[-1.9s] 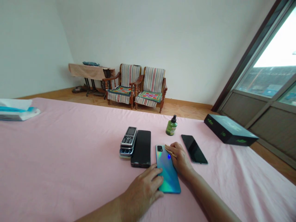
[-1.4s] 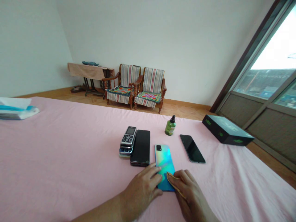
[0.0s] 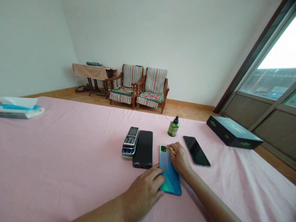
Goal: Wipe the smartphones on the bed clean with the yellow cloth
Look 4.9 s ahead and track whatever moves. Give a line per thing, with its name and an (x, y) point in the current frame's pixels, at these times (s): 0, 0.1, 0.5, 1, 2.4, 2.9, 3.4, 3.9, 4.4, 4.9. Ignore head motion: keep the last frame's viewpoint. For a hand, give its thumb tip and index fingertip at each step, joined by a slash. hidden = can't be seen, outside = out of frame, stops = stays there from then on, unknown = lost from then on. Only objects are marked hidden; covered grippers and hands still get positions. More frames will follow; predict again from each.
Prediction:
yellow cloth: (171, 149) (169, 148) (166, 147) (162, 147) (167, 154) (163, 155) (171, 154) (163, 154) (165, 174) (176, 187)
left hand: (165, 193)/(168, 182) (164, 194)/(168, 182) (164, 193)/(168, 183) (163, 193)/(168, 183) (164, 193)/(168, 182) (167, 199)/(168, 185) (167, 199)/(170, 184) (166, 199)/(170, 185) (161, 193)/(169, 175) (165, 200)/(169, 179)
right hand: (170, 148)/(166, 148) (169, 147)/(165, 149) (166, 145)/(163, 147) (162, 146)/(158, 148) (169, 154)/(164, 156) (164, 154)/(159, 155) (172, 154)/(167, 155) (164, 155)/(157, 156) (167, 181)/(157, 178) (176, 188)/(167, 184)

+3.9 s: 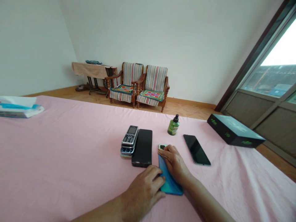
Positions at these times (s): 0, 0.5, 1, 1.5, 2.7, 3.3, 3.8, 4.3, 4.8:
yellow cloth: (163, 154) (165, 173) (176, 186) (162, 155) (167, 154) (165, 147) (166, 149) (164, 145) (165, 146)
iridescent blue smartphone: (168, 171) (168, 165) (168, 167) (167, 173) (167, 170) stops
left hand: (165, 198)/(169, 185) (160, 193)/(169, 175) (164, 199)/(169, 178) (165, 197)/(167, 184) (163, 196)/(166, 183) (166, 195)/(167, 183) stops
right hand: (164, 154)/(157, 155) (167, 180)/(156, 177) (176, 187)/(167, 184) (163, 155)/(157, 156) (170, 155)/(164, 153) (169, 148)/(163, 148) (169, 150)/(163, 149) (166, 147)/(160, 146) (167, 147)/(162, 146)

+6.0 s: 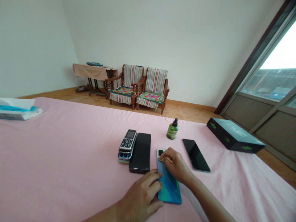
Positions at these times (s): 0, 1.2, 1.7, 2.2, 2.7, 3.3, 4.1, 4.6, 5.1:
yellow cloth: (166, 159) (162, 185) (168, 164) (167, 160) (170, 155) (167, 162) (180, 177) (185, 182) (176, 175)
left hand: (162, 206)/(165, 191) (165, 214)/(166, 177) (164, 206)/(165, 184) (164, 206)/(165, 182) (164, 206)/(166, 183) (162, 207)/(165, 183) (161, 203)/(165, 180) (168, 219)/(171, 182) (167, 209)/(166, 169)
right hand: (165, 159)/(159, 160) (165, 196)/(153, 189) (171, 166)/(165, 164) (167, 160)/(162, 160) (171, 156)/(166, 155) (171, 166)/(163, 163) (180, 171)/(177, 171) (181, 173)/(178, 178) (176, 171)/(170, 169)

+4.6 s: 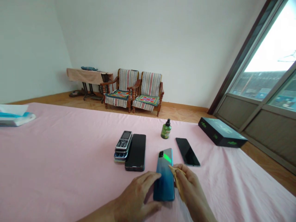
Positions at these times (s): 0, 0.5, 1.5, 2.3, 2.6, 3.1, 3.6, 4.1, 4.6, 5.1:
yellow cloth: (176, 175) (169, 170) (171, 181) (178, 176) (176, 179) (202, 155) (198, 152) stops
iridescent blue smartphone: (165, 175) (159, 176) (162, 174) (166, 175) (167, 175) (180, 156) (187, 150) stops
left hand: (161, 209)/(164, 176) (160, 200)/(159, 165) (159, 199)/(159, 173) (160, 173)/(157, 165) (164, 169)/(164, 174) (177, 154)/(176, 153) (185, 148)/(182, 146) (186, 152)/(183, 144) (186, 159)/(180, 145) (189, 167)/(183, 146)
right hand: (173, 167)/(171, 172) (168, 166)/(163, 165) (171, 180)/(166, 183) (179, 173)/(173, 173) (177, 173)/(171, 175) (201, 146)/(199, 146) (197, 149)/(195, 149) (196, 151)/(193, 150) unknown

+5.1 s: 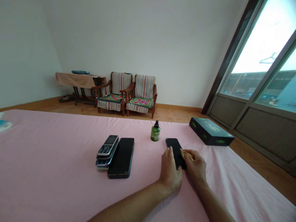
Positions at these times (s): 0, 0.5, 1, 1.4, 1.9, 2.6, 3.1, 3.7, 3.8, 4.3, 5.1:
yellow cloth: (185, 154) (185, 155) (184, 156) (184, 156) (183, 155) (176, 157) (146, 156) (145, 155) (148, 155) (143, 156) (156, 155)
black smartphone: (122, 157) (123, 155) (125, 154) (125, 155) (146, 172) (151, 179) (150, 182) (151, 185) (151, 183) (151, 182) (152, 179)
left hand: (178, 169)/(172, 148) (140, 180)/(147, 168) (126, 173)/(133, 168) (129, 169)/(136, 166) (157, 193)/(161, 190) (149, 216)/(148, 190) (150, 217)/(148, 193) (151, 219)/(149, 194) (151, 219)/(149, 194) (152, 218)/(150, 193) (150, 215)/(149, 191)
right hand: (186, 153)/(183, 152) (186, 154)/(183, 152) (184, 155)/(182, 153) (184, 155)/(181, 153) (184, 155)/(182, 153) (176, 157)/(172, 154) (148, 155)/(143, 157) (149, 156)/(143, 160) (152, 157)/(147, 160) (146, 154)/(142, 157) (154, 153)/(152, 157)

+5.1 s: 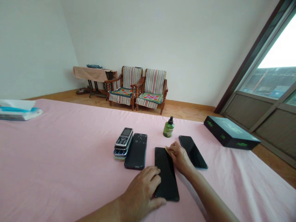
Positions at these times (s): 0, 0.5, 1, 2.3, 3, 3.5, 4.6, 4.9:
yellow cloth: (169, 150) (171, 172) (170, 174) (166, 166) (162, 180) (158, 147) (156, 178) (157, 191)
black smartphone: (166, 173) (165, 172) (164, 172) (164, 173) (163, 169) (165, 173) (163, 166) (164, 168)
left hand: (166, 207)/(164, 184) (164, 206)/(164, 183) (162, 205)/(162, 185) (162, 207)/(162, 183) (163, 208)/(161, 186) (160, 204)/(160, 186) (160, 209)/(161, 171) (161, 216)/(161, 171)
right hand: (168, 149)/(165, 152) (173, 173)/(170, 183) (173, 175)/(170, 182) (167, 168)/(164, 172) (166, 187)/(160, 190) (158, 146)/(154, 147) (165, 187)/(150, 185) (165, 198)/(157, 206)

